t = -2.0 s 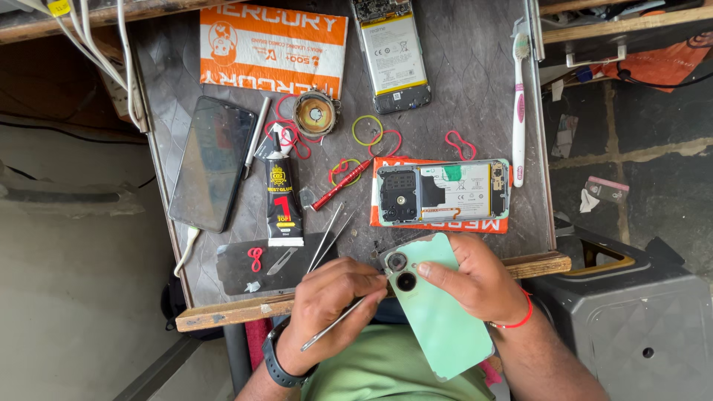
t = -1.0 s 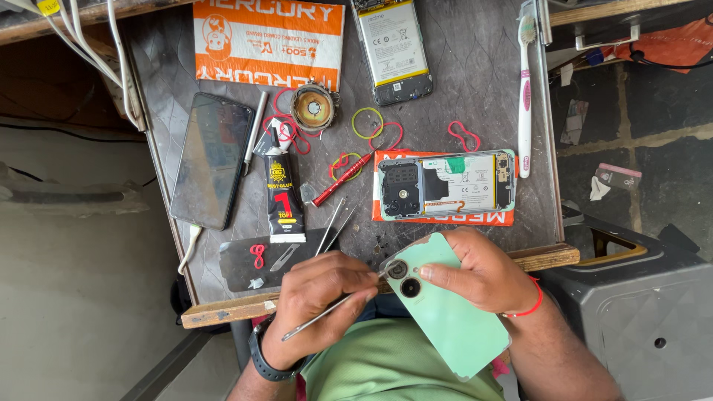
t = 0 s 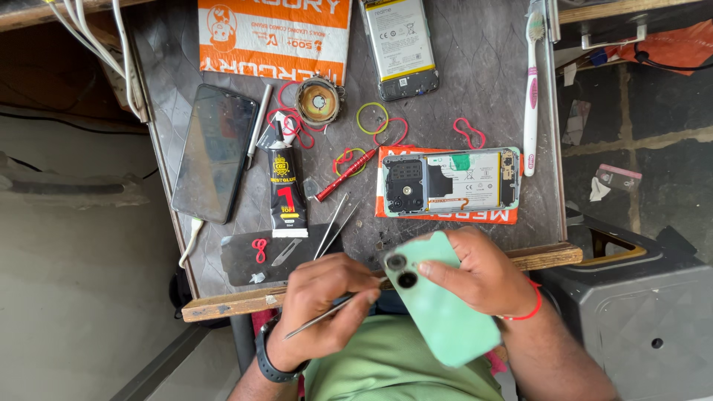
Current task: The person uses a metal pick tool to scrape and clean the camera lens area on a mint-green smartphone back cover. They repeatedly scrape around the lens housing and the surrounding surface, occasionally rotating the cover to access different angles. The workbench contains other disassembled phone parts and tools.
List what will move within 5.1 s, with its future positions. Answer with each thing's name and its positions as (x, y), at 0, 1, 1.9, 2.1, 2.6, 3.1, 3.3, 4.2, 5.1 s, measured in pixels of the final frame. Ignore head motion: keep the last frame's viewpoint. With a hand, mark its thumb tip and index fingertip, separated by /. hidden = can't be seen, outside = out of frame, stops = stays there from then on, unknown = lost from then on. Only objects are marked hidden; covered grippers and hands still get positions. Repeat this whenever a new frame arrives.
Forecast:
mint-green phone back cover: (441, 299) (431, 271) (410, 254) stops
thin metal pick tool: (335, 307) (355, 288) (400, 301) (399, 301) (400, 301) (406, 307) (401, 299) (404, 305) (410, 312)
left hand: (371, 295)/(366, 288) (394, 267)/(378, 255) (421, 277)/(425, 259) (419, 275)/(427, 253) (419, 277)/(429, 253) (426, 278)/(434, 257) (422, 278)/(431, 253) (422, 278)/(433, 256) (424, 279)/(429, 259)
right hand: (425, 268)/(407, 262) (474, 251)/(452, 234) (455, 249)/(443, 225) (455, 249)/(443, 224) (455, 247)/(443, 223) (454, 247)/(445, 222) (454, 246)/(442, 222) (455, 247)/(444, 224) (454, 250)/(452, 221)

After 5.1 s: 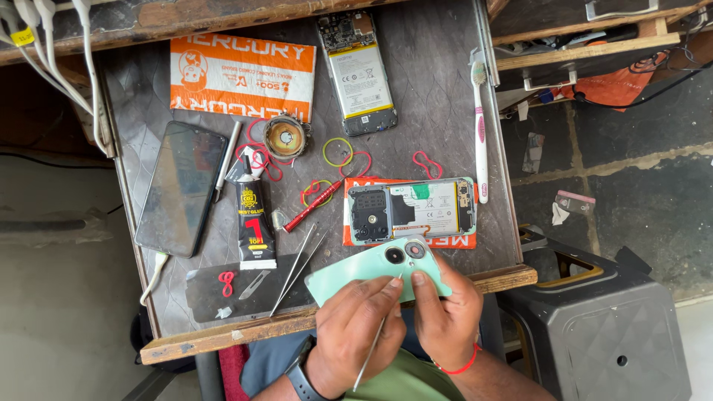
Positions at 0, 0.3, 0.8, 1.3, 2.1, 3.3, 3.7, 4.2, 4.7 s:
thin metal pick tool: (379, 332) (388, 338) (388, 338) (390, 340) (390, 342) (394, 332) (383, 325) (371, 324) (370, 328)
left hand: (391, 301)/(395, 280) (402, 305)/(399, 283) (399, 306)/(399, 286) (403, 307)/(400, 284) (402, 305)/(402, 289) (407, 320)/(420, 285) (402, 302)/(400, 287) (397, 303)/(395, 290) (394, 302)/(392, 291)
right hand: (419, 273)/(416, 246) (419, 276)/(421, 247) (420, 276)/(420, 250) (420, 278)/(421, 250) (415, 281)/(424, 256) (423, 283)/(426, 258) stops

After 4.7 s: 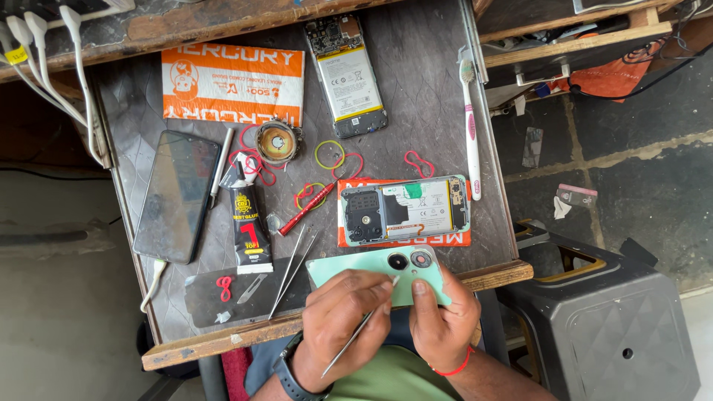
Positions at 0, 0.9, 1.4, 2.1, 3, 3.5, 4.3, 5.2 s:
mint-green phone back cover: (378, 282) (379, 281) (378, 279) (376, 283) (352, 287) (347, 218) (355, 209) (355, 210)
thin metal pick tool: (362, 326) (365, 329) (364, 326) (364, 328) (327, 281) (368, 328) (369, 317) (370, 317)
left hand: (387, 299)/(383, 289) (390, 301)/(388, 290) (388, 299)/(385, 287) (385, 301)/(385, 289) (371, 280)/(352, 244) (379, 308)/(378, 288) (381, 297)/(383, 277) (382, 299)/(386, 275)
right hand: (420, 280)/(419, 254) (422, 280)/(419, 252) (421, 278)/(420, 251) (418, 282)/(419, 254) (404, 256)/(377, 252) (404, 248)/(396, 209) (409, 252)/(398, 216) (409, 254)/(398, 218)

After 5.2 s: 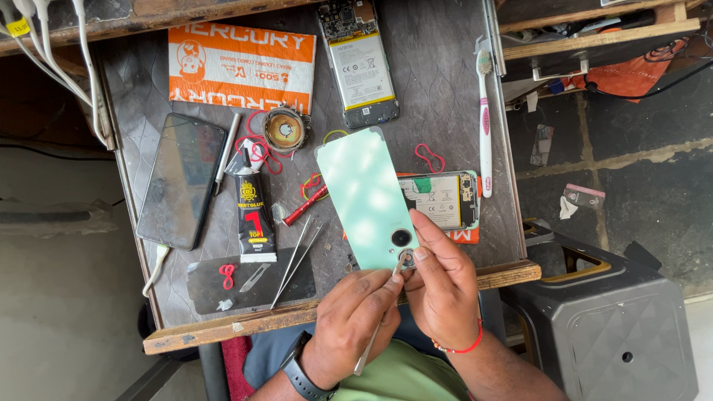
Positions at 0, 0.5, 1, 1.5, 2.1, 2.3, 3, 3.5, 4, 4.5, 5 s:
mint-green phone back cover: (367, 204) (373, 201) (376, 199) (374, 198) (367, 204) (361, 208) (355, 209) (353, 208) (372, 204) (457, 216) (479, 233)
thin metal pick tool: (379, 317) (382, 319) (383, 318) (384, 313) (381, 316) (375, 313) (355, 302) (358, 303) (347, 300) (351, 322) (376, 313)
left hand: (391, 298)/(397, 275) (395, 300)/(399, 277) (396, 294)/(402, 273) (397, 294)/(405, 270) (390, 306)/(411, 277) (386, 302)/(407, 274) (370, 295)/(392, 276) (370, 299)/(394, 283) (374, 281)/(364, 258) (375, 323)/(386, 283) (385, 299)/(382, 265)
right hand: (421, 253)/(411, 214) (424, 251)/(417, 213) (424, 249)/(417, 210) (423, 248)/(414, 210) (426, 247)/(406, 215) (424, 248)/(403, 220) (418, 248)/(400, 223) (417, 245)/(398, 218) (425, 252)/(412, 203) (428, 247)/(425, 220) (436, 248)/(440, 218)

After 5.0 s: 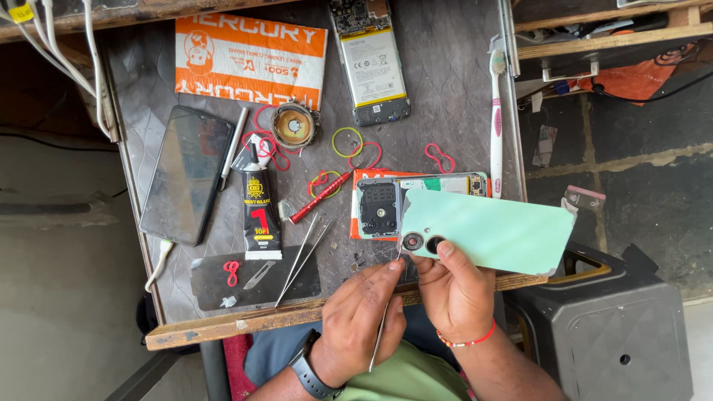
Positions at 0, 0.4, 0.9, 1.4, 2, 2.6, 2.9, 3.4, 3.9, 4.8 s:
mint-green phone back cover: (488, 232) (483, 237) (484, 244) (482, 243) (482, 244) (484, 245) (484, 245) (484, 244) (482, 244) (486, 250)
thin metal pick tool: (385, 310) (387, 308) (391, 300) (388, 302) (391, 306) (388, 304) (390, 306) (384, 301) (373, 302) (387, 309)
left hand: (394, 296)/(393, 262) (396, 295)/(396, 258) (395, 290)/(400, 254) (392, 290)/(395, 252) (397, 294)/(409, 262) (392, 290)/(402, 254) (396, 294)/(407, 264) (389, 289)/(397, 255) (381, 292)/(393, 258) (394, 296)/(405, 265)
right hand: (445, 246)/(449, 216) (436, 252)/(435, 225) (435, 253)/(433, 228) (433, 253)/(430, 230) (436, 253)/(432, 232) (436, 253)/(436, 229) (435, 254)/(433, 231) (436, 253)/(435, 230) (435, 253)/(436, 227) (435, 256)/(431, 233)

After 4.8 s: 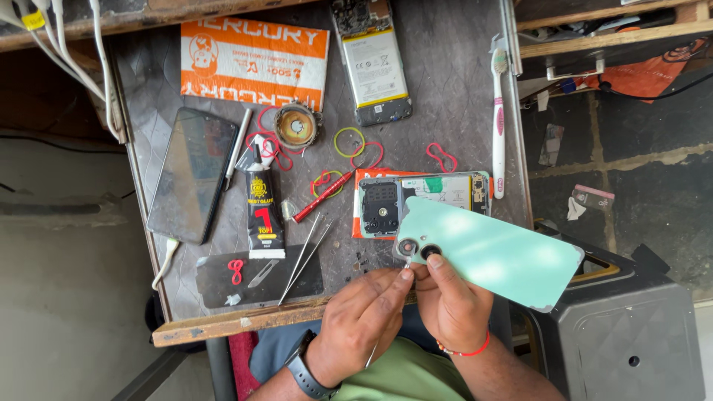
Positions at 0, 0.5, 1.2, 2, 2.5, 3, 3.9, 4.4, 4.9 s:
mint-green phone back cover: (489, 253) (490, 256) (485, 243) (484, 244) (482, 246) (484, 247) (457, 232) (449, 230) (468, 247)
thin metal pick tool: (389, 313) (387, 303) (373, 304) (373, 305) (369, 307) (374, 310) (351, 319) (325, 317) (359, 330)
left hand: (396, 299)/(407, 269) (394, 291)/(401, 260) (386, 296)/(402, 269) (381, 297)/(395, 264) (380, 294)/(395, 270) (384, 298)/(398, 273) (373, 309)/(382, 292) (350, 311)/(359, 299) (373, 311)/(373, 298)
right hand: (437, 259)/(434, 236) (436, 262)/(429, 236) (439, 254)/(436, 228) (439, 255)/(435, 229) (438, 258)/(435, 230) (438, 257)/(436, 230) (426, 265)/(417, 240) (419, 263)/(409, 243) (425, 268)/(415, 241)

